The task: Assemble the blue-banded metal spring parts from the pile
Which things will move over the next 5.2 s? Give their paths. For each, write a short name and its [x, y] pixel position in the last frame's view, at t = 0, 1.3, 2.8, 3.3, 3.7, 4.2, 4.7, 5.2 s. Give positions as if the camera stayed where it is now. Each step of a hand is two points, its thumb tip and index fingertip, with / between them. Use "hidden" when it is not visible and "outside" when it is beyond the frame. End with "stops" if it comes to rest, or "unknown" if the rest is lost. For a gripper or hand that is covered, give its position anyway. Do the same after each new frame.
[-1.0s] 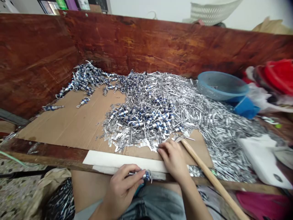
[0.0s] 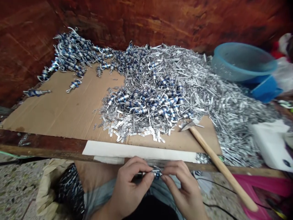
wooden-handled hammer: [218, 163] [218, 163] [192, 190] [195, 170] [211, 157] stops
blue-banded metal spring part: [154, 174] [147, 169] [146, 170] [146, 169] [147, 170] [145, 172] [146, 174] [147, 171]
left hand: [150, 173]/[153, 174] [143, 168]/[148, 163] [144, 171]/[145, 169] [144, 171]/[146, 168] [145, 173]/[149, 171] [144, 172]/[146, 162] [144, 172]/[146, 176] [144, 177]/[147, 169]
right hand: [164, 176]/[163, 176] [165, 144]/[165, 145] [177, 181]/[167, 163] [181, 160]/[176, 147] [171, 140]/[168, 136] [153, 171]/[152, 171] [159, 175]/[154, 175] [151, 166]/[151, 171]

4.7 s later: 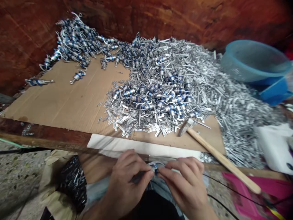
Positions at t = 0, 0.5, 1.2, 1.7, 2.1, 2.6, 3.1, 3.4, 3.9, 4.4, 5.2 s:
wooden-handled hammer: [220, 157] [220, 157] [220, 157] [220, 157] [220, 157] [220, 158] [201, 188] [206, 196] [225, 157] stops
blue-banded metal spring part: [153, 170] [152, 167] [151, 164] [150, 164] [149, 165] [151, 166] [152, 166] [150, 166] [153, 165] [147, 163] [151, 166]
left hand: [151, 168]/[153, 172] [150, 173]/[153, 165] [149, 165]/[151, 163] [149, 166]/[150, 165] [148, 164]/[149, 165] [147, 165]/[149, 166] [148, 165]/[150, 167] [147, 166]/[149, 166] [148, 167]/[153, 167] [145, 166]/[149, 156] unknown
right hand: [166, 172]/[161, 172] [157, 162]/[156, 168] [162, 143]/[159, 144] [163, 156]/[158, 149] [152, 158]/[156, 161] [190, 131]/[194, 132] [184, 173]/[174, 167] [172, 174]/[163, 168] [199, 125]/[200, 123] [155, 157]/[156, 158] [159, 166]/[159, 162]

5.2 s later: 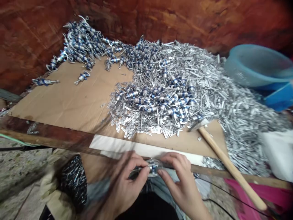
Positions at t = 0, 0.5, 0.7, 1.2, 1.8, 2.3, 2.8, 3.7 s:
blue-banded metal spring part: [152, 169] [151, 173] [152, 175] [154, 169] [152, 169] [152, 168] [151, 168] [154, 169]
right hand: [160, 169]/[160, 165] [161, 170]/[156, 169] [161, 170]/[156, 174] [164, 145]/[165, 143] [158, 160]/[155, 163] [158, 161]/[156, 163] [157, 161]/[153, 162] [191, 139]/[195, 132]

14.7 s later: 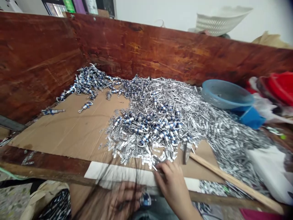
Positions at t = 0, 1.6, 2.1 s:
blue-banded metal spring part: [144, 200] [156, 203] [154, 204]
left hand: [136, 203]/[141, 196] [152, 205]/[153, 203] [149, 205]/[152, 205]

